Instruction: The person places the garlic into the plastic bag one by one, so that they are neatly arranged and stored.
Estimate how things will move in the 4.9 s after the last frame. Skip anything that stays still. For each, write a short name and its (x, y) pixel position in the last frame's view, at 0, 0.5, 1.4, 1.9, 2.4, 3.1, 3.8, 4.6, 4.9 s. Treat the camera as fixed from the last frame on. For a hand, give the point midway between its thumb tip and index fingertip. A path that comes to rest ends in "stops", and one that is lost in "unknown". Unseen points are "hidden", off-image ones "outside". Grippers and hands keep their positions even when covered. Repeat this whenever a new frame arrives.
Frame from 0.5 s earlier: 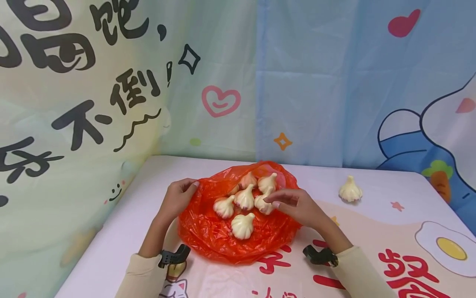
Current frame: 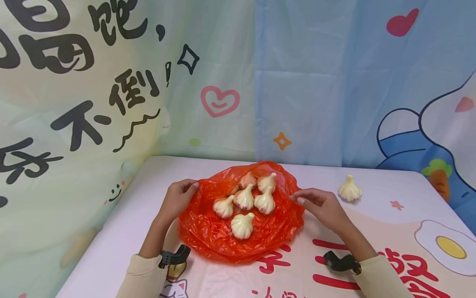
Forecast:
white garlic bulb: (350, 190) (350, 190) (350, 190) (350, 190) (347, 192) (342, 194) (325, 183) (299, 186) (289, 190)
right hand: (299, 197) (329, 193) (365, 181) (357, 176) (352, 180) (345, 181) (331, 172) (306, 174) (298, 178)

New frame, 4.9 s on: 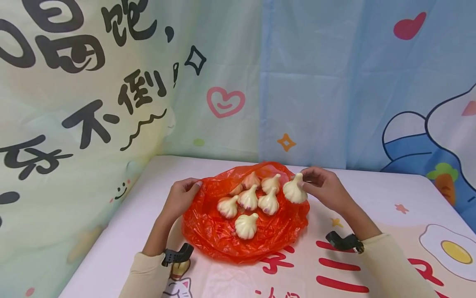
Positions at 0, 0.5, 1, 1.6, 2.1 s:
white garlic bulb: (295, 190) (278, 202) (264, 213) (258, 220) (257, 223)
right hand: (302, 179) (284, 190) (268, 201) (259, 207) (259, 209)

